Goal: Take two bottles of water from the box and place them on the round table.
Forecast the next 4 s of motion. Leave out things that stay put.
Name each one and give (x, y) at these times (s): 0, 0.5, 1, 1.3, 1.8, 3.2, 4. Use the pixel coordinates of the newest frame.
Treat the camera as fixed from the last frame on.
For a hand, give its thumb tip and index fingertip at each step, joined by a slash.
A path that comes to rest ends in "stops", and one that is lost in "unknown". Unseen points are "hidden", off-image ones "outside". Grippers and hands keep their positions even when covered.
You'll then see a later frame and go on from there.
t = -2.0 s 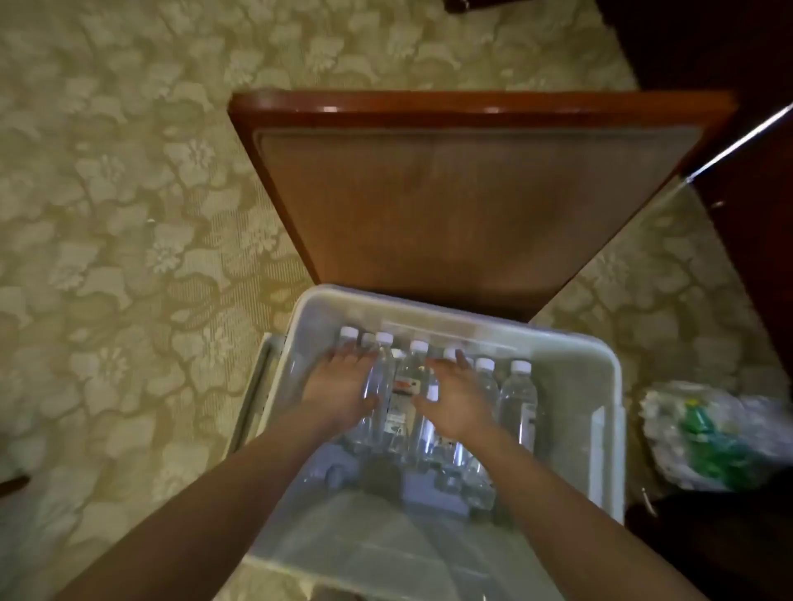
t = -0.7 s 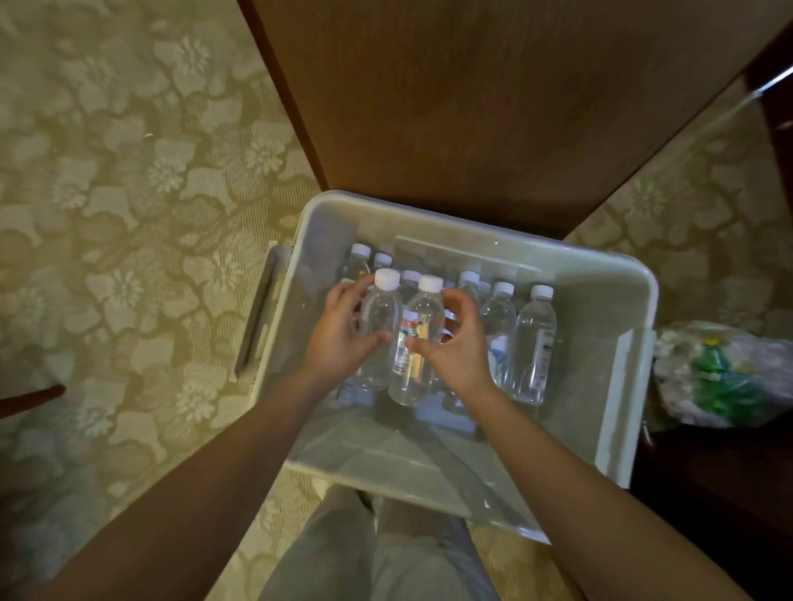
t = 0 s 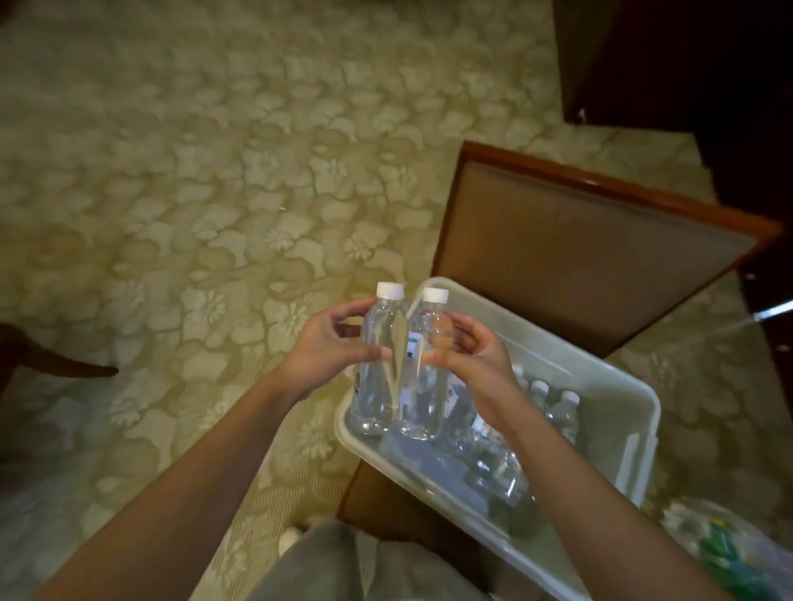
clear water bottle with white cap: (379, 362) (79, 314) outside outside outside outside outside
clear water bottle with white cap: (425, 366) (171, 303) outside outside outside outside outside
left hand: (386, 358)/(379, 302) (83, 310)/(59, 238) outside outside outside outside outside
right hand: (423, 363)/(441, 321) (150, 304)/(182, 242) outside outside outside outside outside

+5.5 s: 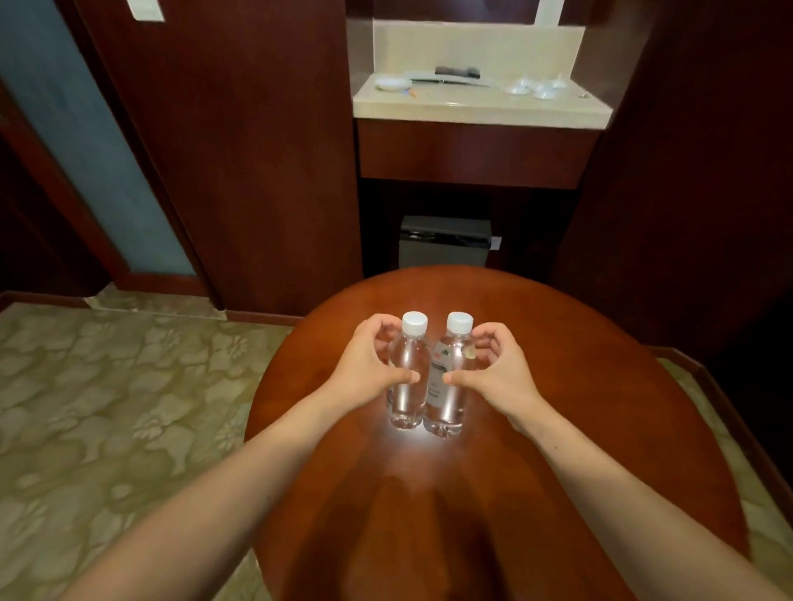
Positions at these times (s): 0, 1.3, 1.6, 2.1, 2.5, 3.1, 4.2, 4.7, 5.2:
clear water bottle with white cap: (450, 375) (437, 374) (438, 374) (432, 378) (432, 376) (430, 374) (431, 363) (431, 363) hidden
left hand: (419, 379)/(406, 329) (413, 359)/(414, 328) (409, 345)/(413, 327) (413, 345)/(403, 333) (407, 340)/(406, 331) (411, 338)/(406, 332) (467, 433)/(464, 366) outside unknown
right hand: (445, 381)/(470, 340) (429, 372)/(431, 340) (432, 341)/(445, 343) (434, 346)/(430, 341) (428, 346)/(440, 347) (431, 349)/(423, 339) (504, 446)/(523, 387) outside unknown

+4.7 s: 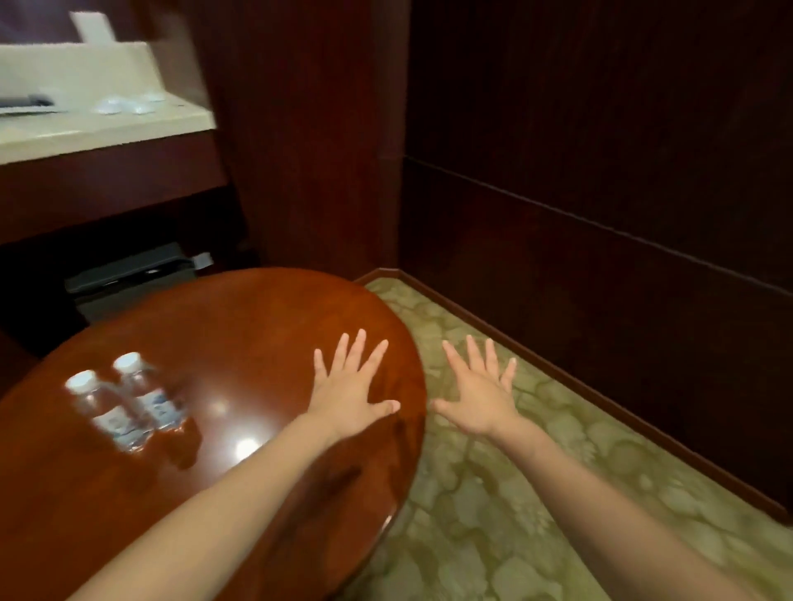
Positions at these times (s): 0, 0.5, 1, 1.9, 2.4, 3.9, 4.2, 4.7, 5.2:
left hand: (400, 398)/(384, 335) (731, 513)/(734, 427) outside unknown
right hand: (431, 396)/(446, 334) (779, 544)/outside outside unknown

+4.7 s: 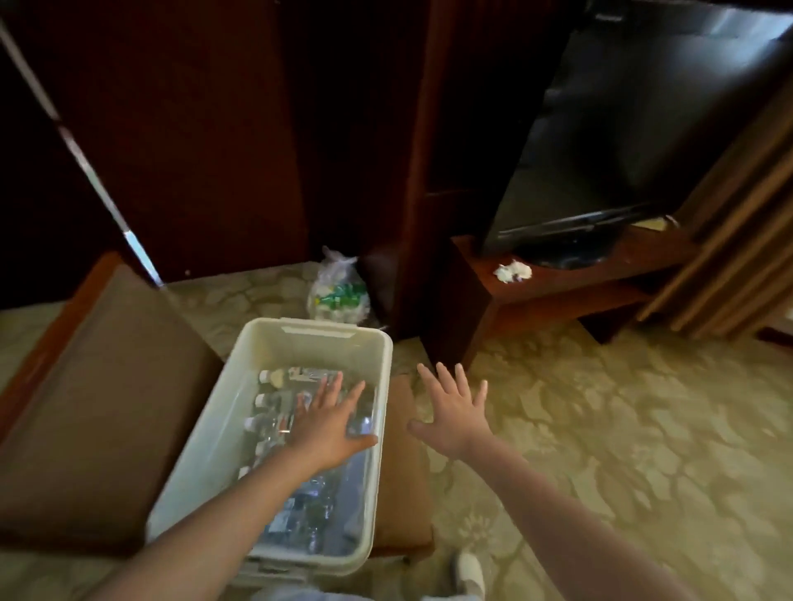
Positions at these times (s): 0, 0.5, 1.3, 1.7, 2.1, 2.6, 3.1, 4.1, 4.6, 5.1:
clear water bottle with white cap: hidden hidden (238, 520) (238, 520) (238, 520) (249, 509) (266, 492) (273, 472) outside hidden
clear water bottle with white cap: hidden hidden (291, 430) (291, 430) (291, 430) (287, 433) (291, 448) (282, 441) (224, 576) outside
left hand: (378, 433)/(361, 375) (380, 450)/(323, 421) (320, 458)/(263, 456) (293, 463)/(241, 477) (268, 480)/(222, 485) (264, 502)/(228, 491) (267, 484)/(232, 500) (264, 457)/(229, 485) outside unknown
right hand: (407, 418)/(421, 358) (391, 409)/(367, 358) (331, 422)/(293, 389) (301, 422)/(260, 406) (286, 425)/(251, 419) (284, 436)/(248, 432) (280, 444)/(255, 436) (268, 446)/(235, 432) outside/(132, 592) unknown

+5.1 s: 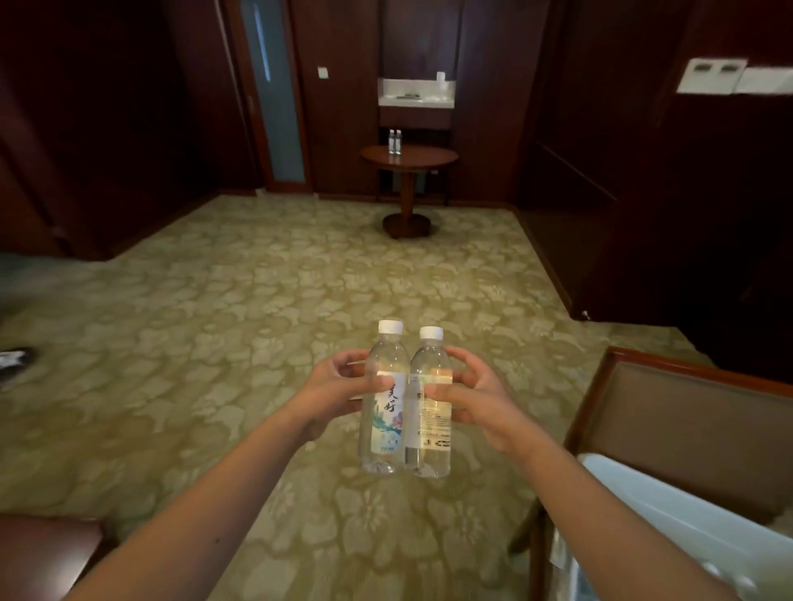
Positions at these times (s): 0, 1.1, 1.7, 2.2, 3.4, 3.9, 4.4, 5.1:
clear water bottle with white cap: (385, 398) (374, 237) (383, 188) (407, 167) (430, 138) (425, 127) (418, 128) (416, 139)
clear water bottle with white cap: (429, 403) (397, 238) (398, 191) (420, 169) (439, 138) (433, 126) (425, 129) (423, 145)
left hand: (389, 390)/(380, 361) (377, 224)/(367, 217) (385, 178)/(378, 174) (409, 159)/(404, 156) (431, 133)/(428, 131) (427, 122)/(423, 120) (419, 125)/(417, 122) (417, 138)/(415, 135)
right hand: (427, 397)/(438, 352) (395, 230)/(398, 216) (397, 184)/(403, 174) (418, 164)/(423, 157) (438, 134)/(440, 129) (432, 124)/(434, 119) (425, 128)/(427, 122) (421, 141)/(423, 139)

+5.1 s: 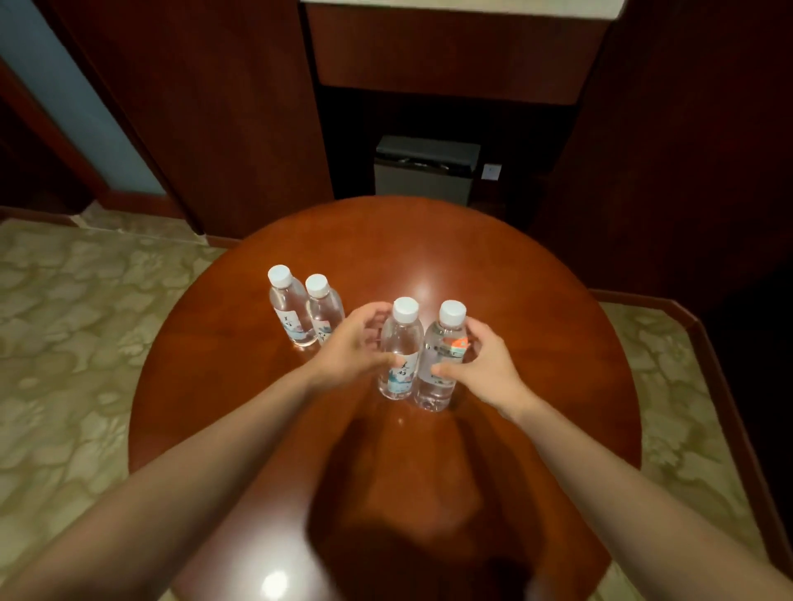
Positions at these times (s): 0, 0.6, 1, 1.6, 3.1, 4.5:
clear water bottle with white cap: (400, 351) (401, 360) (394, 361) (394, 364) (361, 328) (346, 323)
clear water bottle with white cap: (441, 358) (439, 367) (433, 374) (441, 378) (395, 334) (387, 325)
left hand: (401, 363)/(397, 311) (392, 378)/(403, 331) (402, 344)/(403, 313) (400, 343)/(400, 316) (364, 308)/(373, 284) (340, 319)/(342, 268)
right hand: (430, 376)/(446, 325) (434, 387)/(444, 338) (440, 361)/(430, 320) (435, 347)/(468, 338) (394, 320)/(407, 302) (391, 327)/(407, 273)

